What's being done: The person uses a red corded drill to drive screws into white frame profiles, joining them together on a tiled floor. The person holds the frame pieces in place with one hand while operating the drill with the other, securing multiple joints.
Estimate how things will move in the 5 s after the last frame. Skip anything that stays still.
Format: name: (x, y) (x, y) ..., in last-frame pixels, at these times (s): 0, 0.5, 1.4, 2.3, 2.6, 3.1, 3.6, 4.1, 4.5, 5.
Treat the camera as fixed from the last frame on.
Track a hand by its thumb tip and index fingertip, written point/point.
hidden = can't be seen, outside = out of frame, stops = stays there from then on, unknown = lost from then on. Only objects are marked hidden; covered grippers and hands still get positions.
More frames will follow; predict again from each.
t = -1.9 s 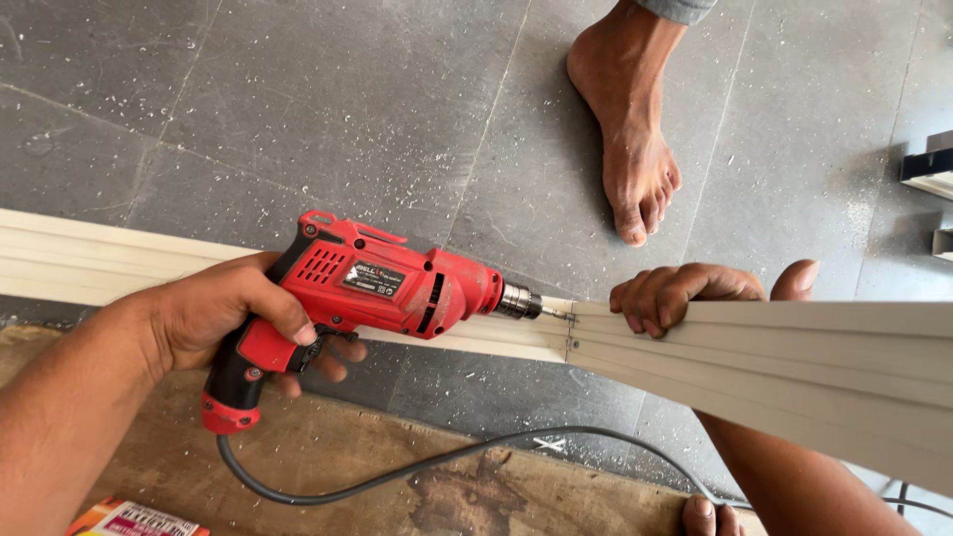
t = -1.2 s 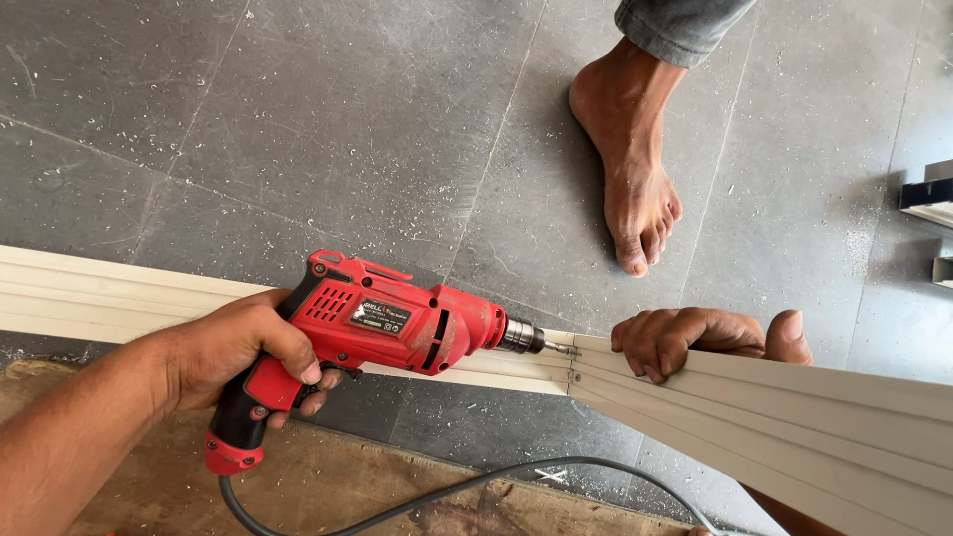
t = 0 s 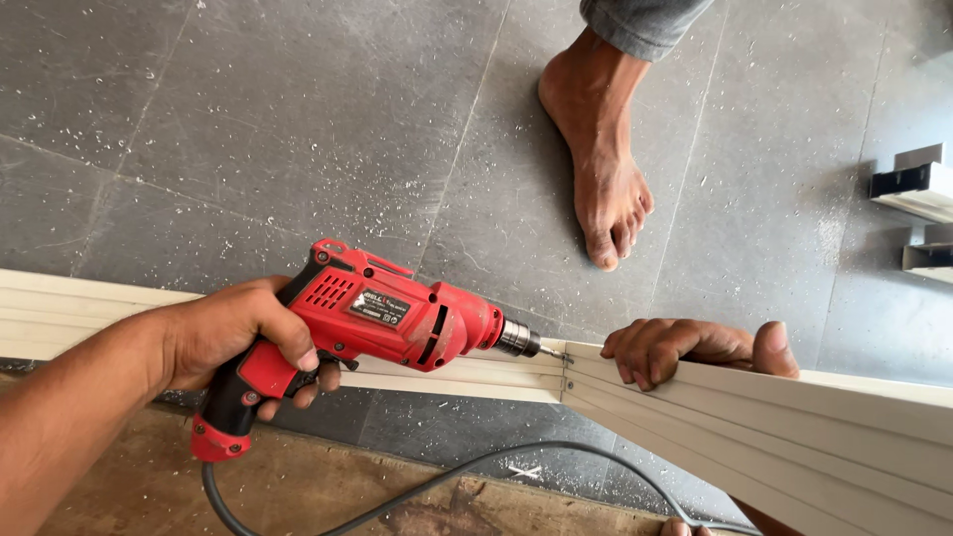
red corded drill: (375, 311) (386, 315) (401, 320) (387, 425) (394, 450) (231, 383) (535, 301) (604, 305) (630, 297) (632, 310)
white profile frame: (588, 378) (617, 402) (618, 415) outside stops
left hand: (316, 353)/(350, 353) (325, 357)/(375, 345) (341, 362)/(373, 358) (355, 521)/(378, 455) outside/(379, 500) outside/(53, 531) (129, 493)/(145, 460) (23, 524)/(27, 491) outside outside
right hand: (779, 324)/(667, 391) (775, 317)/(678, 389) (773, 334)/(670, 399) (580, 415)/(581, 401) outside/(421, 445) (240, 492)/(252, 345) (506, 379)/(557, 272) (579, 378)/(641, 290) (579, 363)/(651, 283) (592, 375)/(668, 289)

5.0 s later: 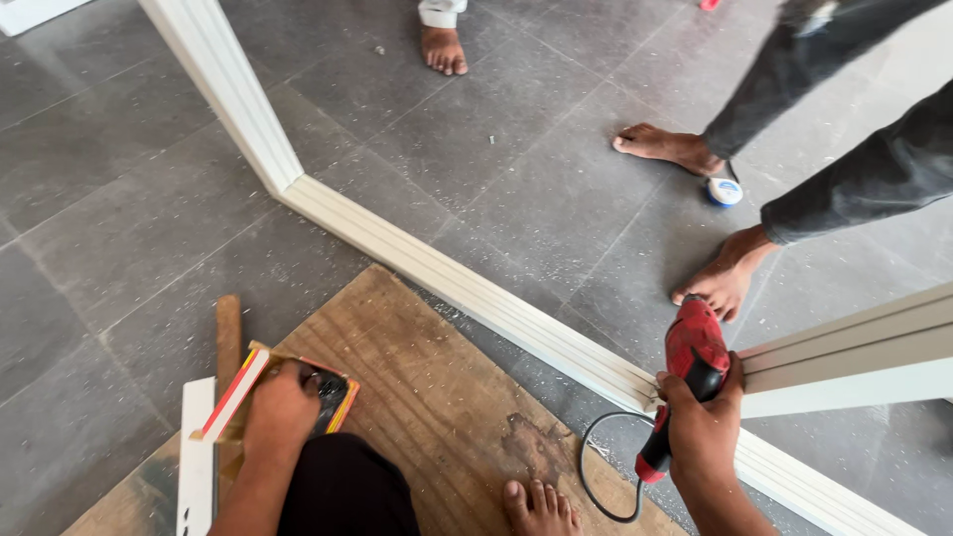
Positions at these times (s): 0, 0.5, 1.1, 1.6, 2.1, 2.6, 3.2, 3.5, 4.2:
red corded drill: (694, 350) (777, 394) (869, 453) (591, 370) (576, 386) (596, 376) (596, 380) (641, 386) (609, 343)
white profile frame: (499, 310) (499, 310) (499, 310) (499, 310) (499, 310) (499, 310) (499, 310) (499, 310) (456, 270)
cardboard screw box: (280, 399) (290, 426) stops
small metal screw: hidden hidden (442, 343) (447, 338) (451, 333) (455, 329) (465, 355) (449, 349) (505, 234)
left hand: (315, 378)/(304, 373) (322, 376)/(315, 372) (442, 331)/(443, 348) (415, 342)/(400, 346) (423, 342)/(424, 331) (456, 333)/(462, 325) (456, 357)/(463, 349) (470, 357)/(476, 338) (429, 321)/(437, 296)
right hand: (664, 376)/(719, 351) (748, 415)/(785, 400) (752, 498)/(754, 489) (625, 396)/(597, 371) (616, 412)/(578, 403) (634, 401)/(590, 384) (644, 402)/(604, 384) (677, 396)/(662, 387) (637, 353)/(601, 355)

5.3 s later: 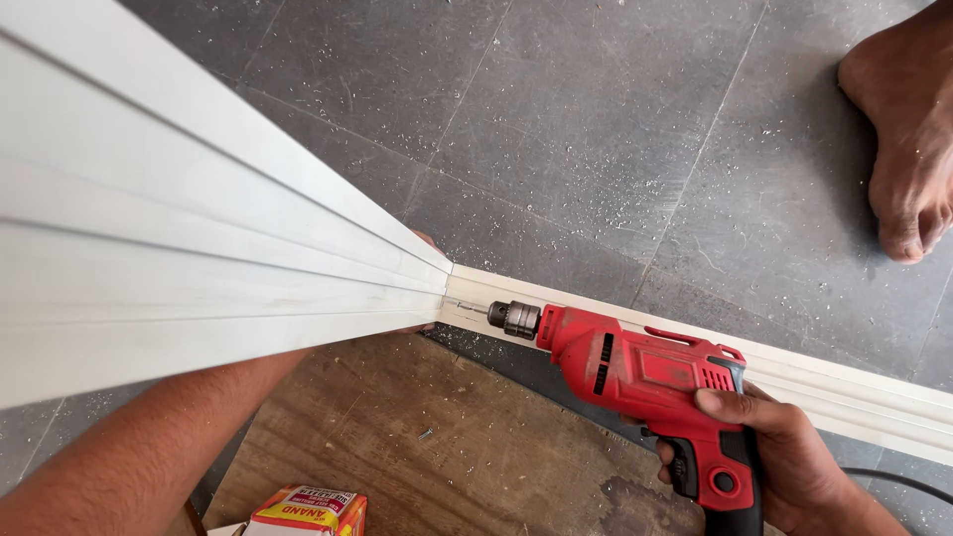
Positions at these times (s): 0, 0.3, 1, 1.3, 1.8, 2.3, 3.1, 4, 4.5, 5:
red corded drill: (648, 375) (644, 379) (617, 394) (604, 382) (579, 330) (581, 335) (592, 357) (576, 333) (558, 315) (557, 328)
white profile frame: (444, 290) (441, 294) (429, 283) (417, 277) (422, 259) (412, 263) (401, 274) (395, 268) (393, 265) (388, 251)
small metal screw: (450, 302) (445, 307) (430, 302) (422, 297) (415, 286) (406, 272) (408, 291) (396, 282) (385, 270) hidden
left hand: (400, 256)/(440, 266) (395, 245)/(437, 263) (420, 274)/(448, 264) (428, 290)/(441, 261) (402, 293)/(403, 245) (391, 295)/(391, 250) (409, 302)/(427, 258) (378, 270)/(396, 232) (396, 296)/(380, 244) (377, 279)/(395, 272)
right hand: (703, 395)/(659, 391) (697, 393)/(656, 387) (651, 422)/(644, 384) (627, 404)/(633, 372) (597, 356)/(587, 332) (607, 338)/(581, 347) (620, 375)/(604, 361) (607, 327)/(579, 336) (593, 309)/(560, 319) (598, 338)/(568, 342)

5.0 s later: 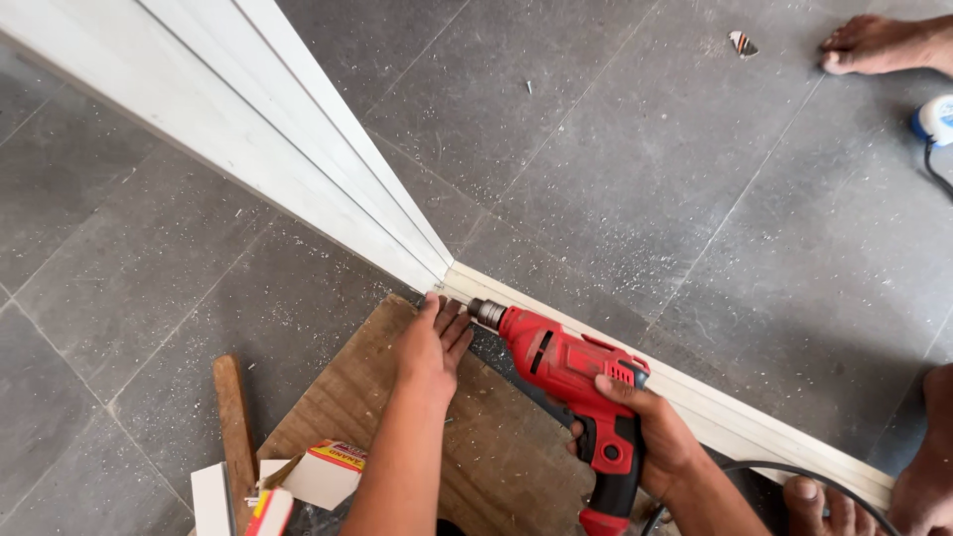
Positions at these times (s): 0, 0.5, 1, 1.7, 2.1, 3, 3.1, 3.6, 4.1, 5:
red corded drill: (570, 366) (614, 385) (576, 379) (568, 375) (563, 369) (555, 375) (553, 376) (546, 374) (543, 360) (611, 404)
left hand: (430, 296)/(444, 294) (434, 288)/(441, 290) (432, 291)/(412, 281) (434, 293)/(422, 271) (436, 296)/(426, 272) (427, 297)/(424, 276) (432, 297)/(426, 276) (427, 299)/(422, 277) (427, 290)/(409, 279) (446, 308)/(452, 292)
right hand: (603, 380)/(578, 381) (649, 421)/(600, 376) (607, 436)/(571, 383) (608, 410)/(568, 396) (591, 395)/(563, 389) (571, 400)/(565, 386) (567, 402)/(565, 374) (559, 401)/(554, 368) (555, 381)/(546, 359) (641, 442)/(618, 410)

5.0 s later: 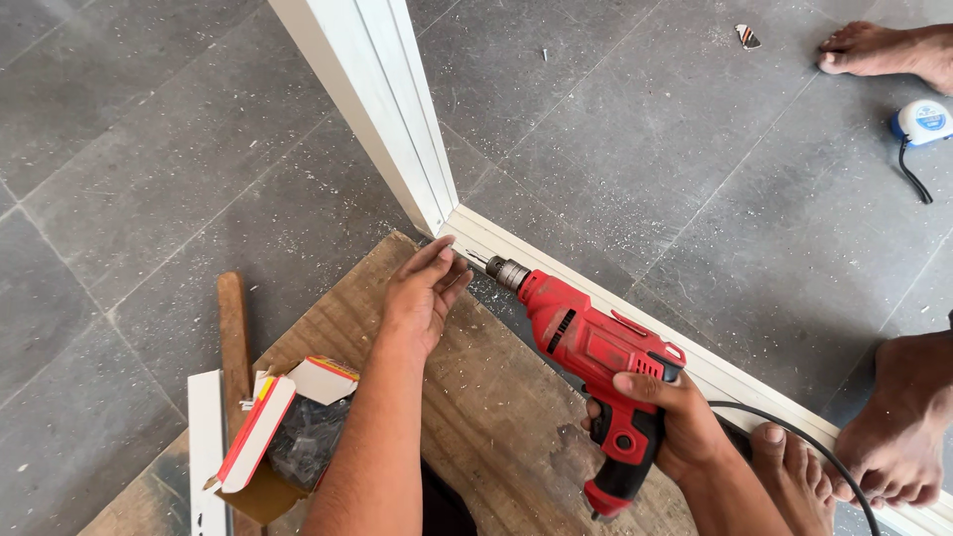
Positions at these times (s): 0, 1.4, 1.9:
red corded drill: (596, 347) (572, 306) (569, 308)
left hand: (447, 253)/(453, 240) (438, 214)/(420, 199) (438, 215)/(418, 206)
right hand: (620, 378)/(601, 357) (593, 319)/(569, 312) (592, 323)/(568, 316)

